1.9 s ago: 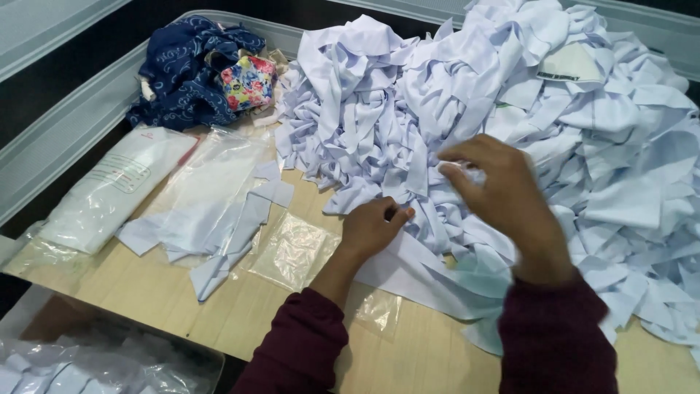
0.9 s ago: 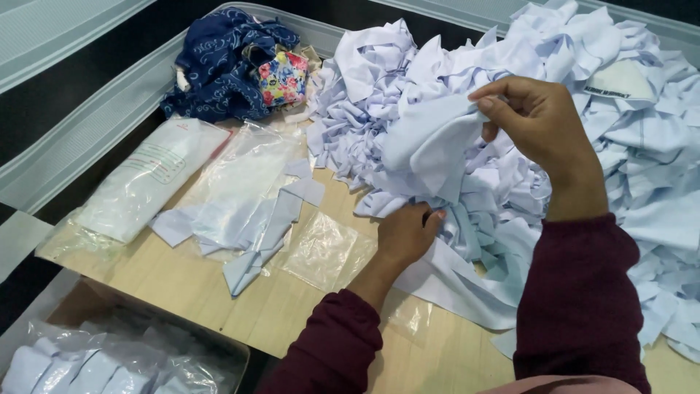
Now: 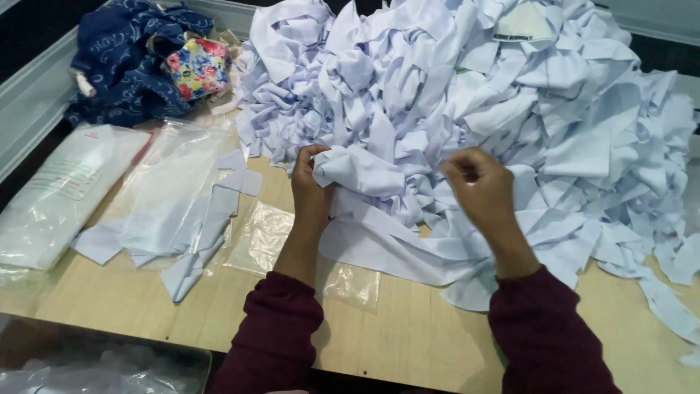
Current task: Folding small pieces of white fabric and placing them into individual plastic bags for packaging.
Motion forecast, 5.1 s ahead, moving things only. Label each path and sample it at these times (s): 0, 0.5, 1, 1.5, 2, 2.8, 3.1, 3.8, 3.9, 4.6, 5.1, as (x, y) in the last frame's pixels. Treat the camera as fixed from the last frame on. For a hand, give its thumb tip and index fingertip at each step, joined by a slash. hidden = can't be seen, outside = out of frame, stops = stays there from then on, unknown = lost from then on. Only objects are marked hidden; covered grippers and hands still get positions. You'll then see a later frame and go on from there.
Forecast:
long tapered white fabric piece: (359, 172) (441, 182) (418, 197) (405, 199) (523, 235) (532, 362) (517, 356) (483, 360) (494, 373) outside outside
white fabric piece with dark edge mark: hidden hidden hidden hidden hidden (465, 209) (465, 209) (465, 209) (465, 209) (438, 200) outside
left hand: (335, 163)/(327, 155) (338, 167)/(340, 169) (319, 160)/(306, 150) (334, 163)/(305, 142) (355, 177)/(356, 167) (391, 350)/(388, 335) (374, 353)/(381, 347) (405, 378)/(399, 322) (403, 370)/(392, 320) (422, 378)/(423, 339) (483, 296)/(484, 277)
right hand: (440, 172)/(446, 163) (535, 127)/(532, 134) (621, 138)/(626, 131) (463, 209)/(460, 205) (611, 210)/(609, 188) (607, 391)/(607, 375) (523, 360)/(528, 317) (532, 354)/(532, 317) (533, 311)/(531, 292) (487, 212)/(486, 209) outside

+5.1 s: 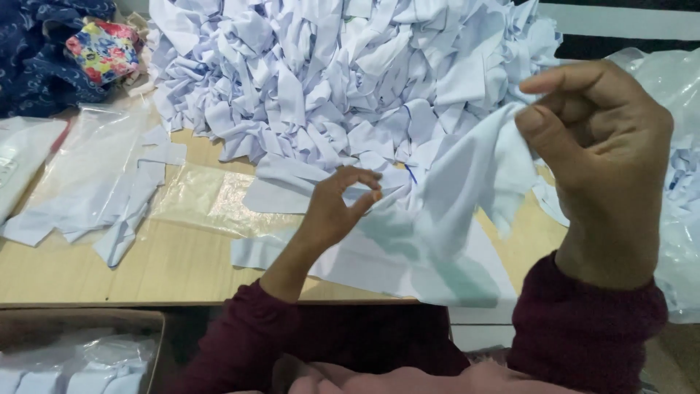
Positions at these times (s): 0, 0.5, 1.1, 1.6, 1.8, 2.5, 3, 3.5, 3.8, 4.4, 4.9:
white fabric piece with dark edge mark: (470, 186) (469, 228) (395, 233) (377, 247) (370, 250) (388, 258) (386, 287) (384, 256) (381, 257) (376, 250) (401, 220)
left hand: (378, 198)/(377, 182) (378, 265)/(383, 249) (320, 240)/(321, 230) (292, 248)/(293, 236) (278, 257)/(280, 244) (300, 279)/(306, 253) (296, 300)/(307, 271) (277, 264)/(282, 265) (275, 264)/(290, 267) (288, 259)/(290, 256) (288, 250)/(289, 246)
right hand: (515, 116)/(531, 89) (565, 166)/(581, 163) (462, 235)/(462, 227) (449, 249)/(442, 240) (437, 235)/(443, 225) (473, 264)/(479, 246) (498, 282)/(500, 270) (491, 279)/(492, 277) (486, 255)/(479, 250) (441, 231)/(443, 232) (500, 245)/(500, 233)

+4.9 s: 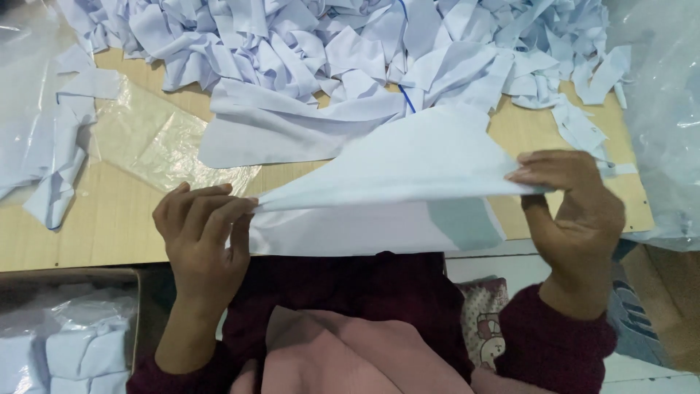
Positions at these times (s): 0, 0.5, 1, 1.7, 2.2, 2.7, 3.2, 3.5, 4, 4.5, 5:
long tapered white fabric piece: (355, 230) (355, 230) (355, 230) (355, 230) (356, 203) (367, 203) (386, 201) (397, 209) (393, 214) (402, 214) (397, 219)
white fabric piece with dark edge mark: (394, 166) (381, 199) (382, 202) (380, 203) (369, 231) (372, 224) (398, 217) hidden hidden hidden hidden
left hand: (251, 207)/(251, 203) (279, 227)/(285, 220) (285, 231)/(286, 231) (283, 213)/(278, 191) (265, 207)/(271, 200) (253, 194)/(244, 192) (304, 180)/(303, 158) (303, 202)/(311, 197) (286, 224)/(302, 208) (325, 219)/(322, 218) (300, 210)/(304, 198)
right hand: (517, 190)/(521, 177) (475, 229)/(470, 227) (474, 227)/(472, 229) (436, 157)/(432, 137) (488, 198)/(470, 203) (468, 181)/(468, 176) (504, 185)/(499, 176) (511, 220)/(506, 218) (565, 238)/(546, 231) (501, 227)/(493, 229) (498, 217)/(503, 200)

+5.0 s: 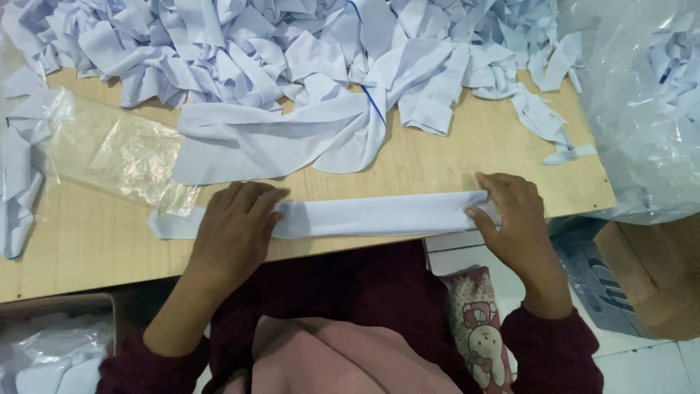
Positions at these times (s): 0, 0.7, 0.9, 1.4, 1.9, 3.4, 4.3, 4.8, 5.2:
long tapered white fabric piece: (350, 216) (333, 213) (346, 209) (356, 219) (427, 193) (437, 185) (344, 203) (335, 204) (342, 194)
left hand: (277, 216)/(280, 204) (217, 240)/(217, 229) (221, 240)/(222, 234) (339, 158)/(344, 196) (365, 197)/(361, 189) (401, 164)/(389, 182) (293, 212)/(292, 211) (305, 209)/(305, 196) (338, 205)/(324, 205)
right hand: (473, 207)/(477, 190) (373, 223)/(373, 201) (277, 262)/(285, 217) (350, 218)/(350, 200) (497, 181)/(501, 174) (424, 200)/(429, 191) (345, 229)/(329, 216) (299, 252)/(311, 230) (368, 196)/(376, 199)

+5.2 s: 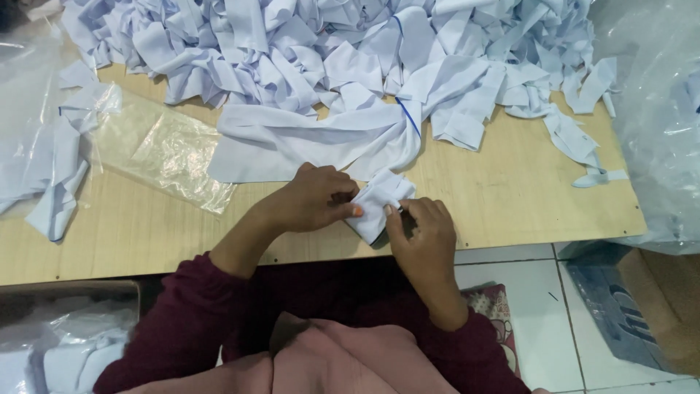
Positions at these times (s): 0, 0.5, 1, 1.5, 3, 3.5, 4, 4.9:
long tapered white fabric piece: (377, 205) (362, 212) (363, 217) (391, 212) (339, 210) (342, 208) (341, 209) (349, 207)
left hand: (359, 214)/(344, 214) (318, 224)/(333, 219) (331, 241)/(330, 211) (322, 224)/(312, 190) (276, 218)/(274, 207) (296, 220)/(296, 219) (300, 222)/(304, 213) (317, 212)/(327, 210)
right hand: (390, 207)/(396, 210) (408, 187)/(409, 181) (395, 195)/(406, 190) (468, 198)/(477, 191) (476, 216)/(476, 209) (467, 222)/(468, 220) (466, 225)/(464, 220) (460, 219)/(456, 216)

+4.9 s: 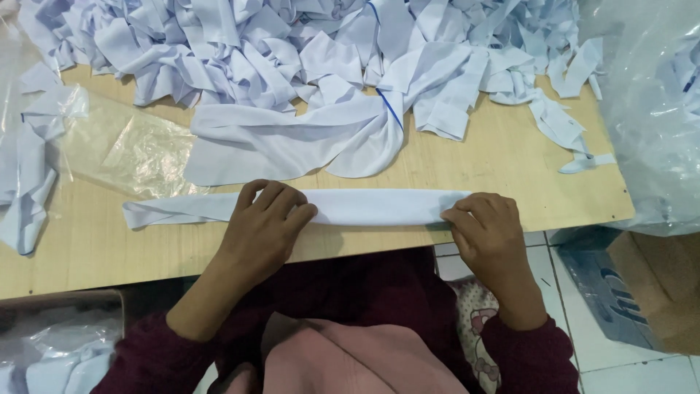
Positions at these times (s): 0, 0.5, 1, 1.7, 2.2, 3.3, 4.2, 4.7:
long tapered white fabric piece: (334, 207) (360, 204) (351, 193) (346, 204) (310, 206) (318, 204) (389, 202) (400, 203)
left hand: (301, 214)/(311, 211) (350, 203)/(354, 192) (331, 169)/(339, 163) (324, 234)/(335, 214) (209, 220)/(224, 198) (266, 187)/(283, 185) (322, 193)/(319, 185) (335, 190)/(330, 184)
right hand: (448, 215)/(443, 212) (449, 183)/(446, 178) (449, 163)/(446, 161) (457, 223)/(444, 207) (426, 244)/(422, 203) (312, 202)/(302, 183) (458, 189)/(463, 185) (475, 196)/(478, 198)

